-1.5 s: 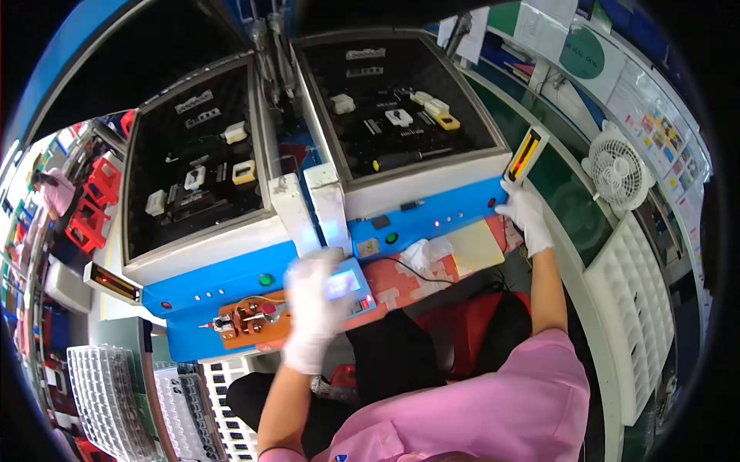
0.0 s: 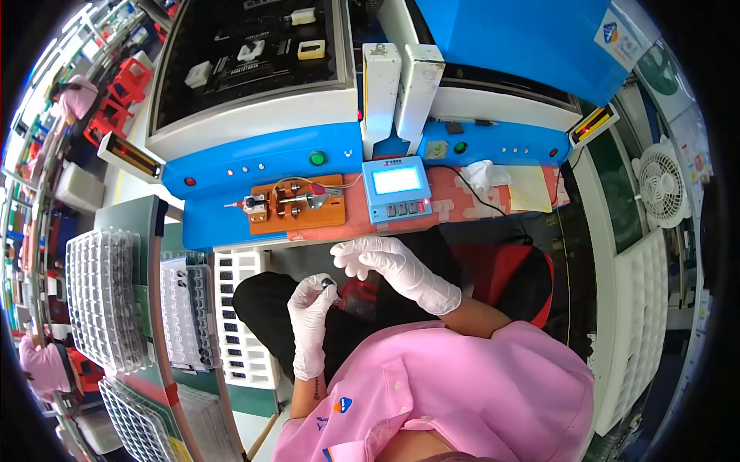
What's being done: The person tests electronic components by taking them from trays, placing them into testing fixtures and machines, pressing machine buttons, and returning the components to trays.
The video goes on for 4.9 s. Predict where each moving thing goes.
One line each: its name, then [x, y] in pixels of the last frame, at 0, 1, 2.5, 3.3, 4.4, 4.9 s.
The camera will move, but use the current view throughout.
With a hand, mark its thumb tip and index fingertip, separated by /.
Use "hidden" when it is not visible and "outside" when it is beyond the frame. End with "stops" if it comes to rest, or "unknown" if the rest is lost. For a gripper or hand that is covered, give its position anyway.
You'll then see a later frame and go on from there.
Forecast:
small black electronic component: [253, 203] [253, 203] [254, 203] hidden [250, 49] [250, 49]
small black electronic component: [327, 283] [272, 279] [250, 203] stops
left hand: [333, 288]/[328, 281] [279, 279]/[268, 272] [254, 203]/[223, 199] [209, 193]/[178, 190] [208, 198]/[184, 185] [210, 200]/[183, 186]
right hand: [365, 255]/[340, 249] [325, 200]/[315, 179] [254, 210]/[252, 192] [220, 42]/[232, 45] [239, 120]/[236, 101] [318, 158]/[313, 135]

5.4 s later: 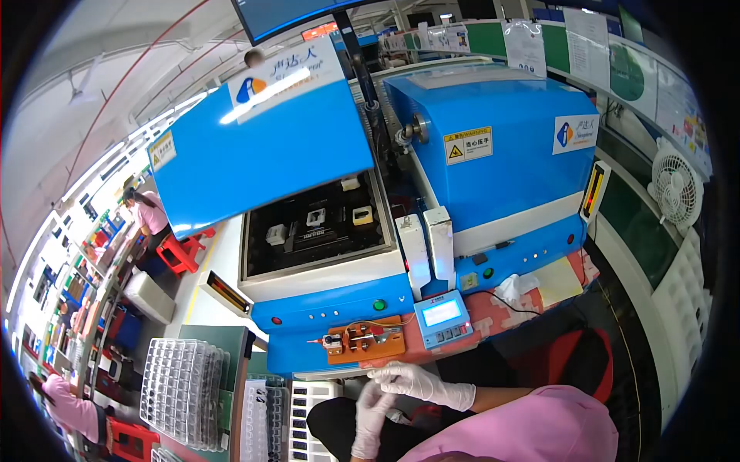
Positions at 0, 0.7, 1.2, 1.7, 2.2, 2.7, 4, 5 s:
small black electronic component: hidden hidden hidden hidden hidden hidden [361, 396] [382, 390]
left hand: [390, 391]/[385, 378] [411, 398]/[412, 395] [414, 399]/[414, 394] [413, 401]/[415, 396] [415, 401]/[412, 401] [412, 398]/[410, 398] [378, 394]/[374, 388] [387, 396]/[385, 389]
right hand: [384, 388]/[373, 376] [415, 382]/[411, 389] [411, 392]/[412, 399] [413, 393]/[413, 397] [414, 393]/[416, 397] [408, 392]/[411, 398] [407, 393]/[408, 397] [408, 444]/[396, 445]

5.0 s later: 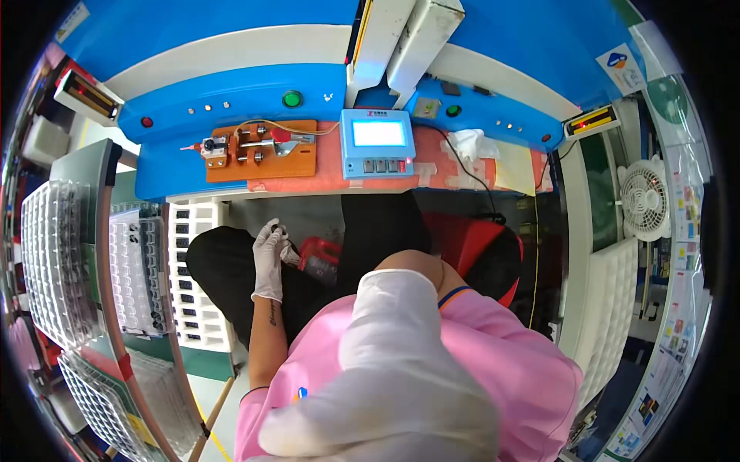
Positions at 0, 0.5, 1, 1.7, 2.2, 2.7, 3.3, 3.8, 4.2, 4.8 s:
small black electronic component: [276, 229] [280, 227] [284, 227] [282, 228] hidden hidden hidden hidden hidden [187, 173]
crumpled white tissue: [471, 147] [471, 147] [470, 145] [371, 99] stops
left hand: [279, 230]/[277, 220] [279, 230]/[278, 221] [285, 230]/[285, 222] [283, 232]/[283, 223] [286, 228]/[284, 220] [286, 231]/[285, 226] [285, 231]/[283, 226] [285, 229]/[285, 224] [282, 228]/[280, 222] [193, 174]/[175, 167]
right hand: [345, 395]/[322, 393] [366, 291]/[343, 289] [464, 150]/[473, 136] [388, 106]/[388, 90] [287, 202]/[275, 185] [251, 187]/[240, 158] [253, 178]/[245, 151] [257, 172]/[251, 148] [287, 149]/[281, 128] [210, 150]/[208, 137]

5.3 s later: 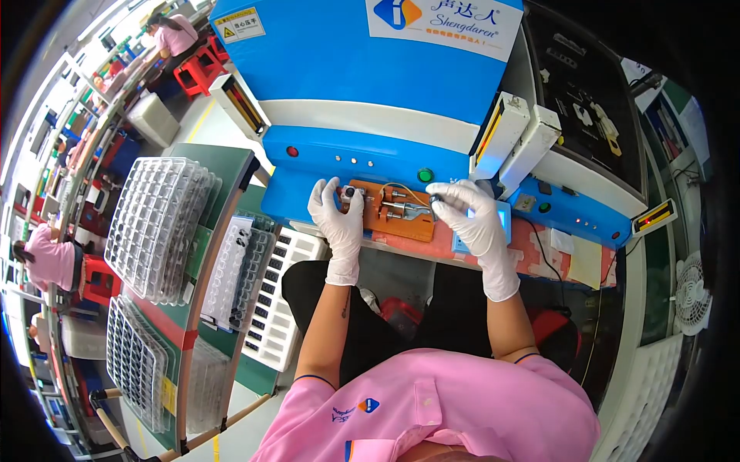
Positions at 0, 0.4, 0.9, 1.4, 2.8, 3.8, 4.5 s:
small black electronic component: [436, 199] [380, 208] [599, 107] hidden [598, 113] hidden hidden
small black electronic component: [583, 113] [583, 113] [583, 113] hidden hidden [421, 253] [326, 232]
left hand: [356, 193]/[337, 179] [357, 192]/[326, 179] [308, 173]/[305, 168] [306, 173]/[308, 169] [547, 256]/[548, 220] [426, 262]/[415, 241] [333, 234]/[322, 224]
right hand: [432, 207]/[430, 189] [387, 213]/[383, 198] [607, 109]/[600, 105] [582, 96]/[580, 95] [615, 238]/[627, 223] [438, 254]/[429, 216] [368, 194]/[364, 166]

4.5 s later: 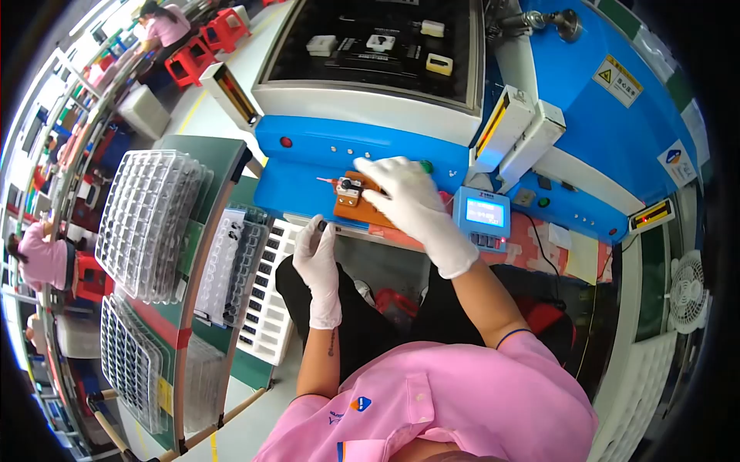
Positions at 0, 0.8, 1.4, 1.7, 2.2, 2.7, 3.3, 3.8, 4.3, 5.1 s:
small black electronic component: [380, 40] [380, 40] [380, 40] hidden hidden hidden hidden hidden [373, 256] [101, 213]
small black electronic component: [347, 185] [441, 180] [325, 141] hidden hidden hidden [381, 39] [381, 39] [381, 39] hidden
small black electronic component: [321, 225] [344, 184] stops
left hand: [329, 227]/[317, 217] [352, 187]/[337, 172] [333, 182]/[295, 163] [304, 167]/[270, 148] [307, 169]/[274, 149] [308, 170]/[277, 149] [306, 173]/[285, 145] [303, 173]/[285, 144] [369, 268]/[370, 252] [102, 213]/[103, 210]
right hand: [366, 187]/[362, 158] [435, 189]/[434, 167] [327, 124]/[323, 115] [363, 29]/[369, 33] [359, 25]/[363, 30] [375, 37]/[385, 34] [375, 99]/[376, 87] [428, 171]/[423, 143] [390, 261]/[369, 220] [405, 293]/[402, 288]

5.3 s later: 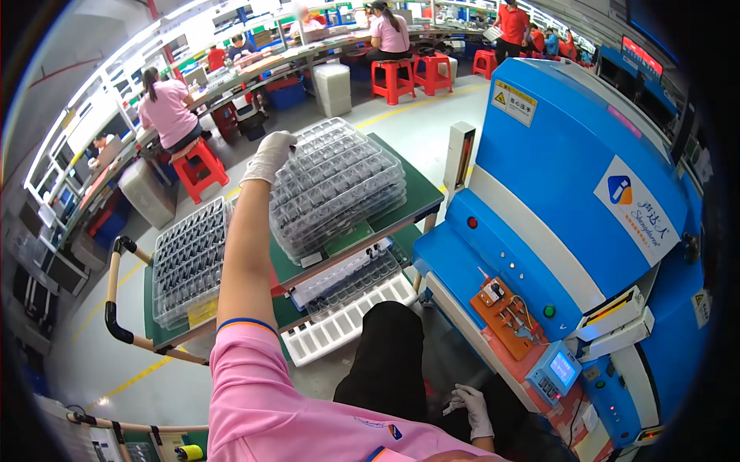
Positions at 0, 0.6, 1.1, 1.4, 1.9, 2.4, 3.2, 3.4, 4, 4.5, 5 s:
small black electronic component: [493, 288] [493, 288] [493, 288] [493, 288] [493, 288] [520, 286] [515, 331] [629, 358] [677, 308] [675, 318] [672, 329]
small black electronic component: hidden hidden hidden hidden [418, 316] [493, 284] stops
left hand: [286, 148]/[293, 145] [165, 274]/[161, 267] [165, 280]/[159, 279] [160, 243]/[163, 234] [415, 321]/[421, 306] [495, 291]/[494, 279] [496, 291]/[483, 264] [487, 268]/[476, 251] [481, 245]/[480, 250] [482, 246]/[481, 248] [571, 330]/[580, 318]
right hand: [458, 392]/[456, 387] [454, 394]/[452, 388] [449, 395]/[449, 387] [501, 359]/[511, 340] [526, 317]/[530, 302] [518, 292]/[523, 279] [520, 338]/[524, 322] [636, 357]/[634, 346] [678, 308]/[678, 306] [668, 324]/[671, 321] [630, 434]/[640, 429]

